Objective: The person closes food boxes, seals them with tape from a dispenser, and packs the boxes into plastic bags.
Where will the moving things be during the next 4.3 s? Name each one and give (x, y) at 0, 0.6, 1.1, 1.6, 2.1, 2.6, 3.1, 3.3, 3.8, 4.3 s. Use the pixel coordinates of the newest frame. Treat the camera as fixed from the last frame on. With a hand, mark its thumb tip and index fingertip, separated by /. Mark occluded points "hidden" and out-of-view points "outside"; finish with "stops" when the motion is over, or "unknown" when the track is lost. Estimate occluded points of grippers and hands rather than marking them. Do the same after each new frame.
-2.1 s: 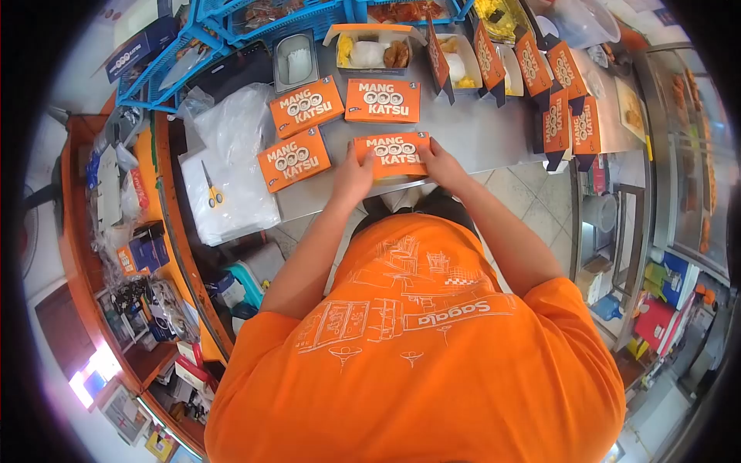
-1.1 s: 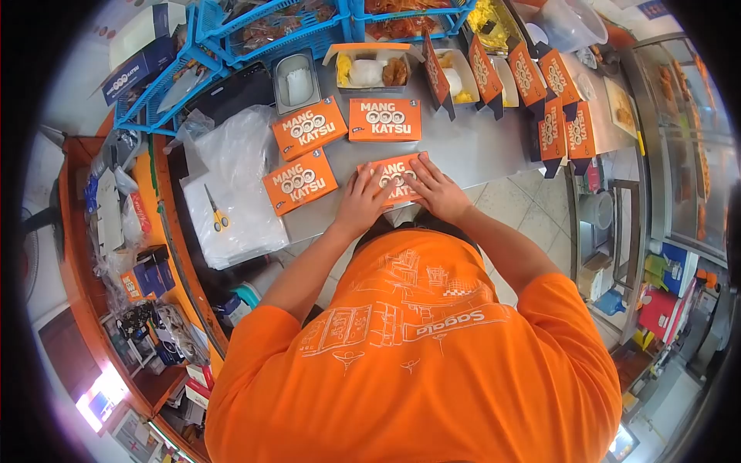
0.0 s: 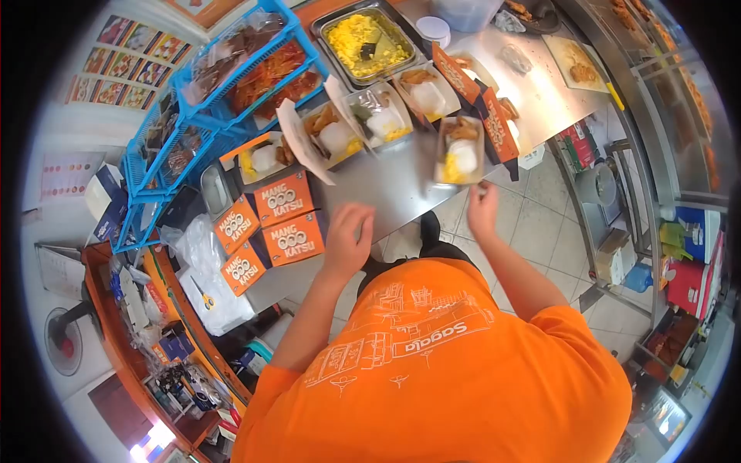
orange Mang Katsu food box: (460, 152) (450, 170) (389, 193) (369, 194) (364, 199) (374, 194) stops
left hand: (366, 220)/(367, 212) (428, 186)/(421, 180) (376, 212)/(357, 200) (317, 182)/(340, 198) (327, 188)/(340, 193) (362, 203)/(352, 197) (352, 205)/(343, 201) (357, 210)/(340, 201) (380, 233)/(377, 205) (378, 225)/(379, 204)
right hand: (476, 186)/(481, 182) (469, 167)/(469, 153) (405, 180)/(408, 159) (395, 139)/(401, 151) (408, 146)/(414, 148) (395, 170)/(407, 162) (387, 172)/(400, 167) (391, 185)/(404, 162) (404, 216)/(384, 192) (406, 212)/(386, 193)

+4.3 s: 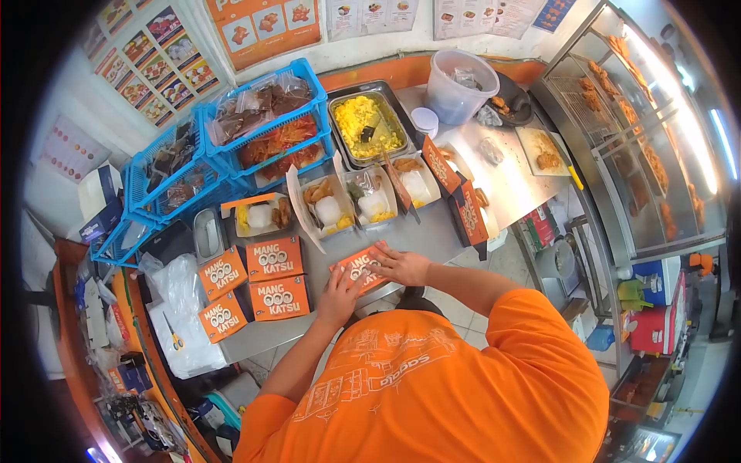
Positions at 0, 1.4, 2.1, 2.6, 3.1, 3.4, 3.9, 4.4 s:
orange Mang Katsu food box: (472, 213) (432, 231) (436, 233) (436, 240) (438, 245) (436, 245) (416, 234) (416, 234)
orange Mang Katsu food box: (445, 166) (445, 166) (445, 166) (445, 166) (445, 166) (445, 166) (445, 172) (486, 184)
left hand: (360, 295)/(363, 276) (424, 250)/(404, 238) (425, 240)/(402, 235) (428, 253)/(409, 235) (432, 268)/(435, 247) (436, 270)/(437, 249) (425, 253)/(424, 241) (461, 171)/(455, 179)
right hand: (385, 285)/(369, 267) (458, 226)/(459, 211) (455, 218)/(460, 213) (450, 242)/(454, 212) (460, 255)/(447, 237) (462, 256)/(446, 245) (463, 170)/(465, 167) (504, 173)/(504, 169)

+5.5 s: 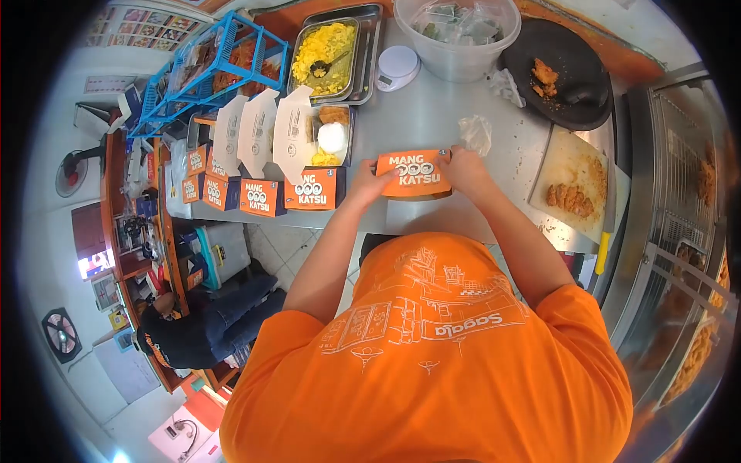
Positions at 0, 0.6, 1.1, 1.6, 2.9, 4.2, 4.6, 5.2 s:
orange Mang Katsu food box: (415, 174) (412, 183) (418, 183) (450, 188) (481, 204) stops
orange Mang Katsu food box: (328, 137) (328, 137) (328, 137) (328, 137) (373, 159) (393, 157) (390, 153) (390, 152)
left hand: (398, 172)/(376, 164) (403, 193)/(392, 160) (407, 204)/(421, 184) (314, 146)/(293, 120) (351, 163)/(351, 156) (369, 156)/(357, 130) (370, 162)/(357, 129) (374, 175)/(388, 153)
right hand: (439, 157)/(454, 160) (430, 207)/(423, 173) (437, 207)/(423, 182) (450, 220)/(464, 193) (395, 174)/(401, 164) (417, 165)/(438, 147) (414, 161)/(434, 136) (408, 175)/(396, 147)

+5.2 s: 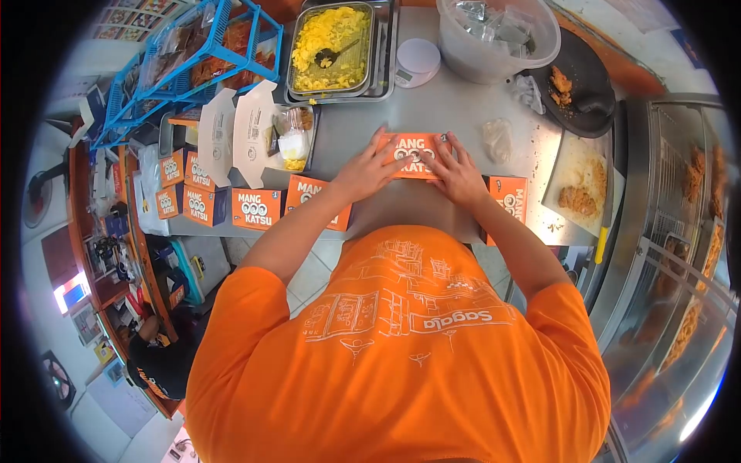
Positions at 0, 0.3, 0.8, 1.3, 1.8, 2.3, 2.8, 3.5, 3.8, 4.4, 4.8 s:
orange Mang Katsu food box: (413, 156) (417, 161) (443, 144) (453, 150) stops
orange Mang Katsu food box: (287, 137) (287, 137) (288, 133) (301, 143) (312, 148) (335, 156) (348, 139) (340, 141) (332, 139) (335, 143) (329, 147)
left hand: (393, 180)/(412, 158) (401, 187)/(417, 162) (308, 163)/(300, 157) (305, 188)/(309, 182) (267, 153)/(255, 130) (315, 172)/(308, 169) (329, 152)/(318, 125) (314, 142)/(305, 131) (317, 145)/(307, 117) (326, 164)/(335, 142) (323, 172)/(331, 144)
right hand: (431, 180)/(422, 152) (432, 188)/(424, 157) (437, 179)/(449, 150) (327, 130)/(325, 111) (359, 169)/(360, 159) (365, 172)/(377, 164) (376, 139)/(391, 126) (360, 146)/(379, 142) (357, 144)/(375, 117) (353, 165)/(341, 138) (347, 171)/(338, 141)

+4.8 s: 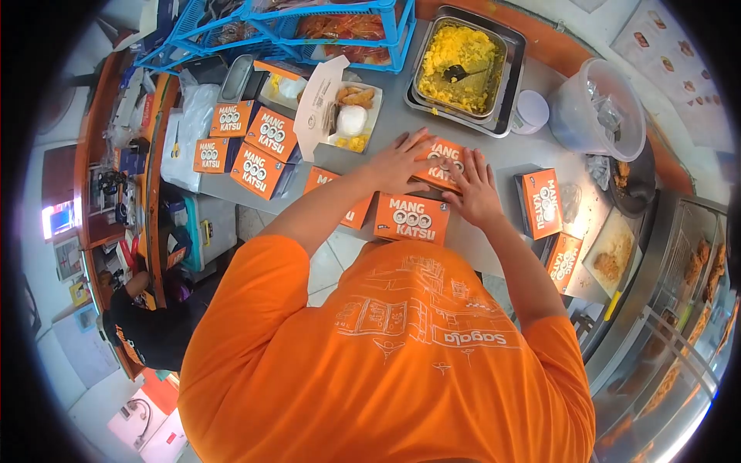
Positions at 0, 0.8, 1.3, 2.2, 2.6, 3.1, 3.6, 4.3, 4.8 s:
orange Mang Katsu food box: (442, 163) (444, 165) (476, 180) (482, 187) stops
orange Mang Katsu food box: (348, 116) (348, 116) (348, 118) (372, 139) (383, 137) (382, 136) (378, 130) (381, 139) (409, 135)
left hand: (425, 184)/(445, 161) (422, 186)/(442, 161) (369, 155)/(373, 149) (370, 139)/(376, 119) (374, 137)/(363, 109) (366, 125)/(361, 110) (366, 141)/(374, 111) (370, 163)/(385, 140) (305, 136)/(304, 121)
right hand: (448, 191)/(450, 159) (452, 195)/(444, 167) (476, 216)/(482, 188) (403, 165)/(410, 157) (412, 139)/(425, 136) (413, 137)/(431, 145) (401, 139)/(430, 122) (401, 167)/(393, 137) (420, 164)/(422, 132)

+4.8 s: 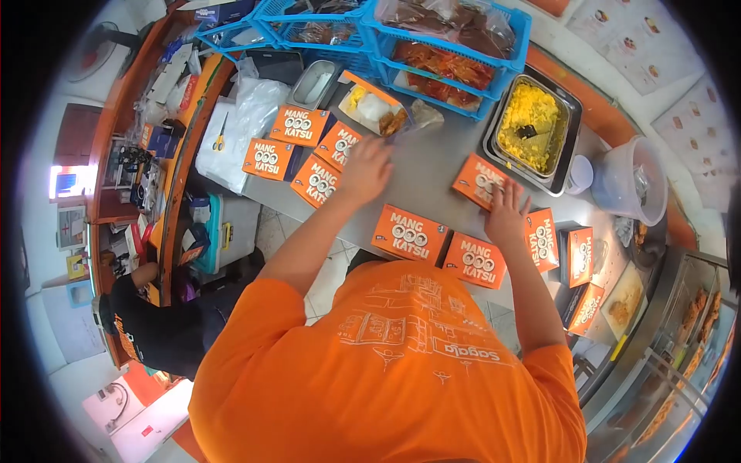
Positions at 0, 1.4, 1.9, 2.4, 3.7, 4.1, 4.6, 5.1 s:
orange Mang Katsu food box: (485, 183) (499, 191) stops
orange Mang Katsu food box: (370, 108) (370, 108) (406, 128) (405, 123) (402, 121) (404, 121) (400, 120) (394, 119)
left hand: (390, 164)/(390, 149) (364, 105)/(367, 106) (392, 123)/(387, 104) (394, 116)/(387, 104) (384, 138)/(407, 125) (385, 139)/(405, 124) (258, 192)/(258, 180) (222, 196)/(223, 192)
right hand: (487, 211)/(495, 181) (457, 159)/(458, 165) (433, 145)/(448, 142) (429, 134)/(445, 145) (418, 156)/(416, 134) (416, 159)/(414, 134) (420, 157)/(407, 135) (426, 158)/(420, 130)

